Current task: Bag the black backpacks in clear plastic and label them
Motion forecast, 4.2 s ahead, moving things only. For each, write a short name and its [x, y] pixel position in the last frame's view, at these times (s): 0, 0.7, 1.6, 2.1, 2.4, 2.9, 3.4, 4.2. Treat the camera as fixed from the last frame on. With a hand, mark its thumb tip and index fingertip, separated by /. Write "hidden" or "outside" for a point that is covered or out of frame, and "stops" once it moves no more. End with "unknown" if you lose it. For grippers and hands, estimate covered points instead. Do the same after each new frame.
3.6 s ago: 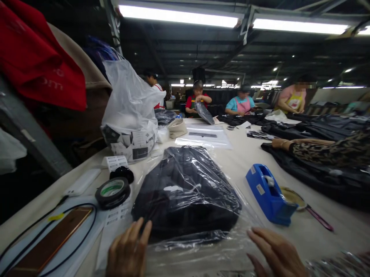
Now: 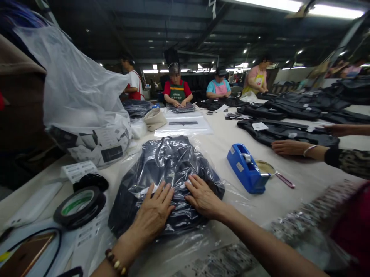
left hand: [175, 205]/[178, 190] [193, 217]/[198, 193] [202, 234]/[211, 196] [202, 216]/[207, 193] [197, 219]/[207, 194] [199, 212]/[208, 194] [200, 207]/[205, 196] [200, 206]/[206, 197]
right hand: [185, 197]/[184, 183] [234, 206]/[225, 183] [217, 191]/[210, 186] [242, 239]/[230, 229] [237, 235]/[223, 225] [219, 212]/[220, 218] [215, 205]/[220, 210] [240, 192]/[241, 196]

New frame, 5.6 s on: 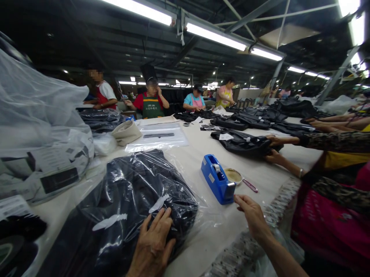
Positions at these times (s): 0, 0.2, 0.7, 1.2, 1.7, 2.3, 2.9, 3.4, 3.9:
black backpack: [127, 213] [126, 216] [123, 223] [121, 224] [121, 219] [128, 215] [128, 220] [133, 217] [135, 215]
clear plastic bag: [130, 214] [129, 217] [125, 225] [124, 225] [124, 218] [130, 215] [129, 225] [131, 227] [133, 223]
left hand: [165, 235]/[173, 221] [165, 236]/[173, 222] [166, 239]/[175, 223] [166, 239]/[174, 223] [163, 238]/[173, 220] [162, 238]/[172, 221] outside/[129, 257] outside outside
right hand: [236, 194]/[235, 201] [234, 194]/[236, 203] [228, 218]/[231, 223] [183, 232]/[186, 235] [186, 233]/[185, 229] [191, 219]/[193, 207] [173, 240]/[166, 221] [171, 244]/[164, 223] [170, 245]/[164, 223]

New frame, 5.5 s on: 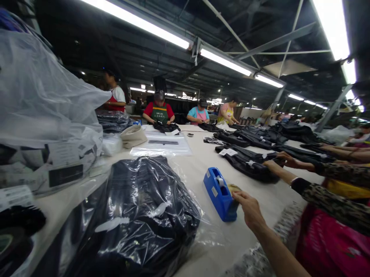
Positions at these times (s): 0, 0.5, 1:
right hand: [234, 195]/[233, 200] [240, 219]/[241, 225] unknown

